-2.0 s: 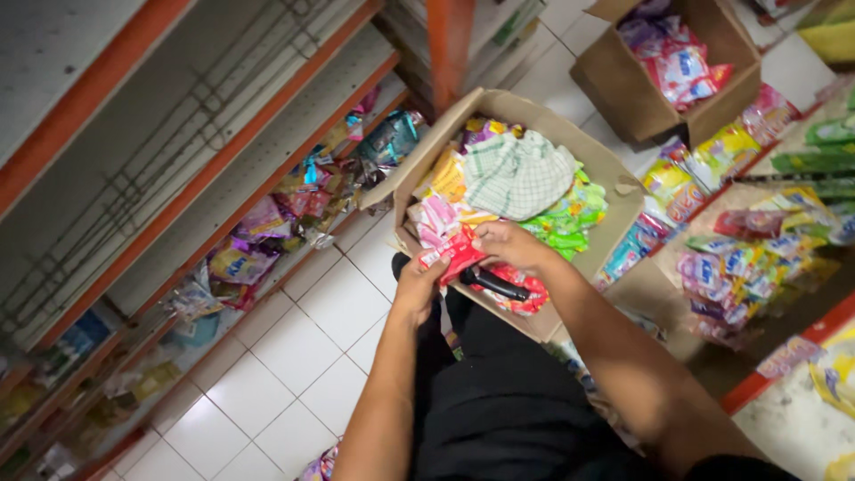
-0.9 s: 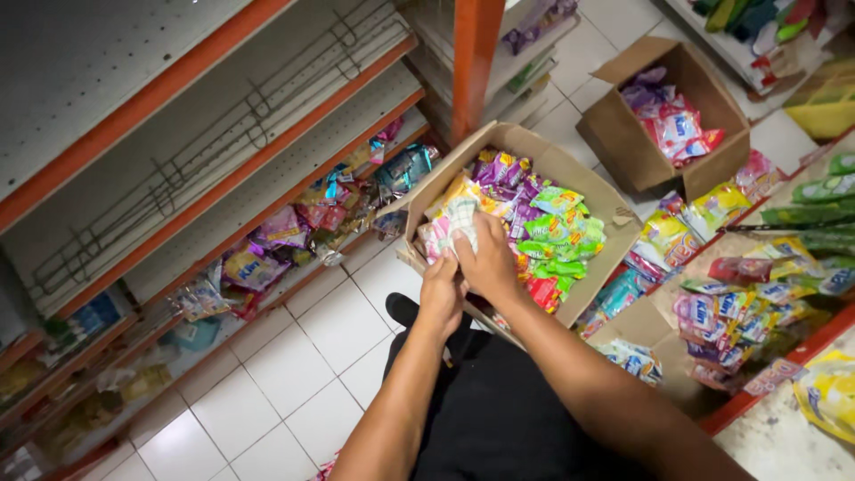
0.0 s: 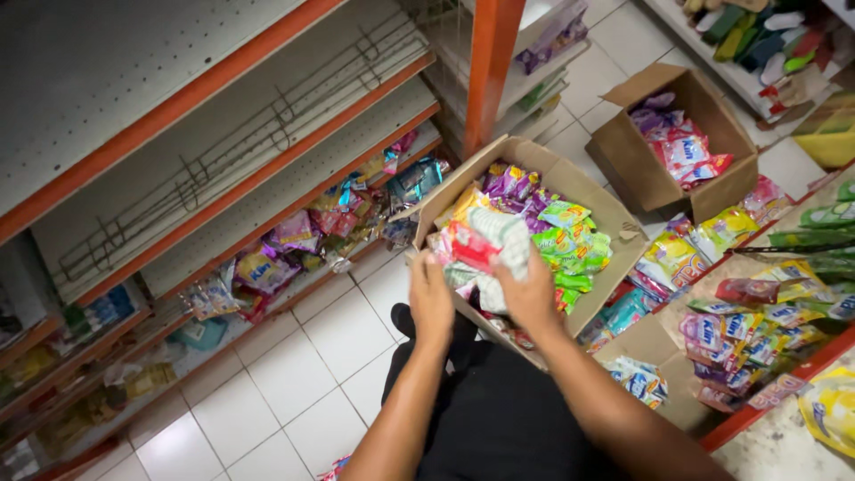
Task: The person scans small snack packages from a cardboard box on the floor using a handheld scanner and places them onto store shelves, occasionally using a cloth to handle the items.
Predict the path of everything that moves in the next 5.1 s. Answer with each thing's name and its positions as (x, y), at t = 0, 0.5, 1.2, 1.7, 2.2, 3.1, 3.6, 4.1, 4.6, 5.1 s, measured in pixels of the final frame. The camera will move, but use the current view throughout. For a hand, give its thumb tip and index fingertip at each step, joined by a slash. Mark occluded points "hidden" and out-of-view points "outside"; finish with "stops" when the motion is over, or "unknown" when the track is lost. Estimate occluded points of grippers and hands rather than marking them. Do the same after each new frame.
red Jelita packet: (470, 247) (468, 282) (415, 278) (437, 300) (429, 307) (424, 284) (390, 259) (287, 133) outside outside
white and green checked cloth: (494, 251) (468, 231) (481, 281) (523, 224) stops
black handheld barcode scanner: hidden hidden hidden (485, 291) (508, 313) (476, 288) (482, 301) (400, 293) hidden hidden
left hand: (435, 257)/(438, 252) (453, 258)/(488, 251) (388, 261)/(412, 252) (419, 268)/(437, 286) (414, 276)/(414, 295) (423, 263)/(407, 266) (355, 233)/(405, 238) (261, 140)/(276, 129) outside outside
right hand: (487, 263)/(496, 246) (475, 235)/(479, 227) (510, 255)/(507, 256) (485, 304)/(497, 289) (504, 315)/(507, 316) (488, 315)/(483, 282) (488, 291)/(495, 280) (302, 148)/(308, 130) outside outside

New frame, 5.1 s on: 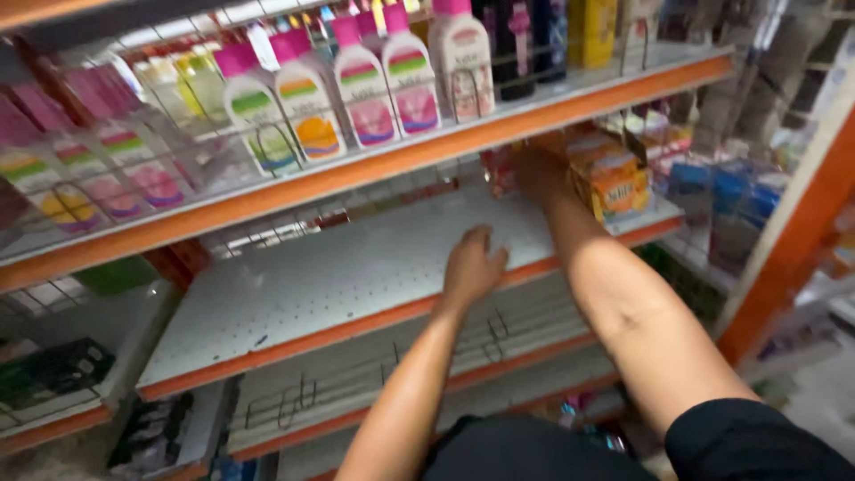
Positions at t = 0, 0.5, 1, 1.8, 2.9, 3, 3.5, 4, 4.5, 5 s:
left hand: (503, 247)/(490, 227) (498, 249)/(484, 241) (499, 236)/(488, 232) (643, 431)/(641, 427) outside outside outside outside outside outside
right hand: (508, 181)/(512, 169) (493, 171)/(502, 164) (496, 173)/(507, 165) outside outside outside outside outside outside outside

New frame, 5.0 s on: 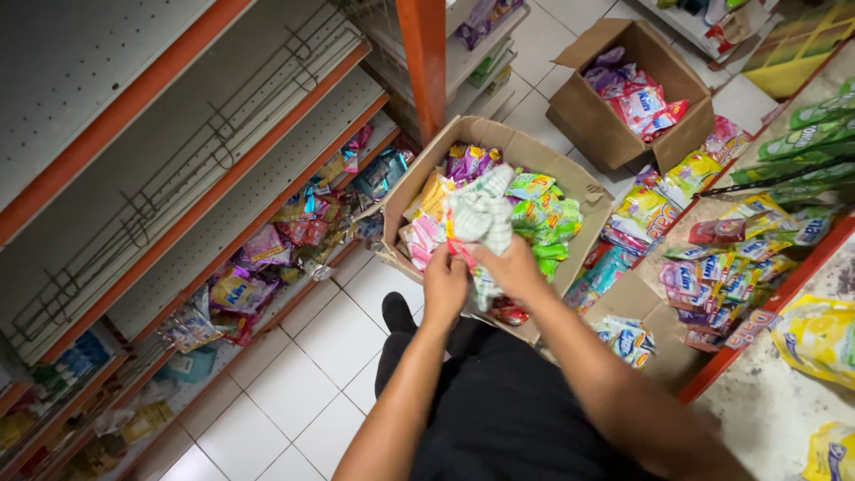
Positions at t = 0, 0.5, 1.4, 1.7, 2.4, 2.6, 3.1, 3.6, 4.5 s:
red Jelita packet: (460, 249) (455, 250) (447, 253) (417, 246) (401, 251) (396, 250) (401, 229) (404, 228) (372, 252)
white and green checked cloth: (482, 224) (475, 217) (464, 217) (527, 215) (528, 228) stops
black handheld barcode scanner: (483, 276) (483, 276) (483, 276) (483, 276) (483, 281) (483, 285) (488, 248) (465, 256) (444, 282)
left hand: (460, 260)/(460, 246) (428, 232)/(458, 215) (408, 231)/(434, 218) (381, 235)/(404, 221) (384, 250)/(386, 238) (388, 249)/(382, 237) (394, 231)/(381, 218) (402, 231)/(389, 220) (331, 236)/(387, 241)
right hand: (477, 249)/(472, 238) (452, 257)/(455, 228) (476, 230)/(478, 224) (542, 235)/(568, 212) (499, 279)/(498, 266) (492, 299)/(502, 283) (484, 284)/(482, 268) (459, 286)/(460, 277) (428, 260)/(428, 231)

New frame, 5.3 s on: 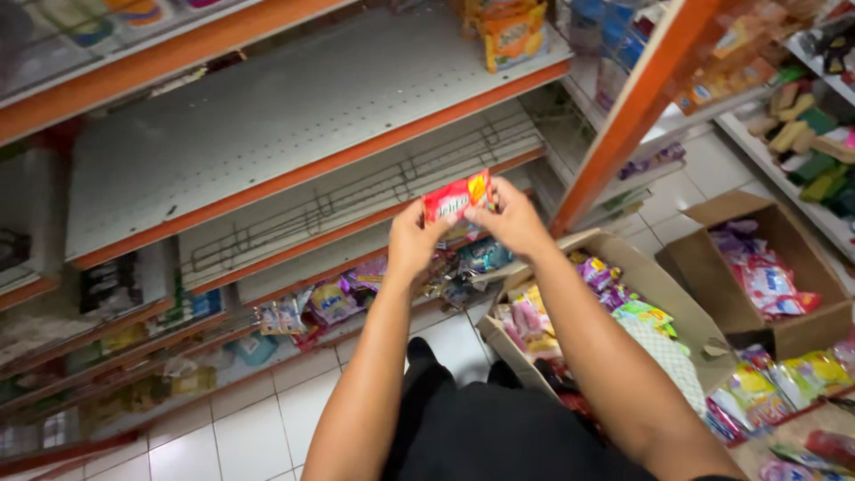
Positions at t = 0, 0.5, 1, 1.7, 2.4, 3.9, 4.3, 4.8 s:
red Jelita packet: (457, 198) (410, 25) outside outside outside hidden hidden hidden
white and green checked cloth: (664, 361) (664, 361) hidden hidden hidden (741, 342) outside outside
black handheld barcode scanner: hidden hidden hidden hidden hidden (654, 369) (642, 380) (614, 303)
left hand: (453, 218)/(449, 205) (402, 58)/(395, 43) (392, 1)/outside outside (380, 6)/(382, 2) (629, 374)/(623, 368) (618, 377)/(614, 374) (599, 317)/(589, 307)
right hand: (469, 213)/(470, 193) (425, 45)/(437, 22) outside outside (397, 2)/outside (753, 394)/(777, 397) outside outside

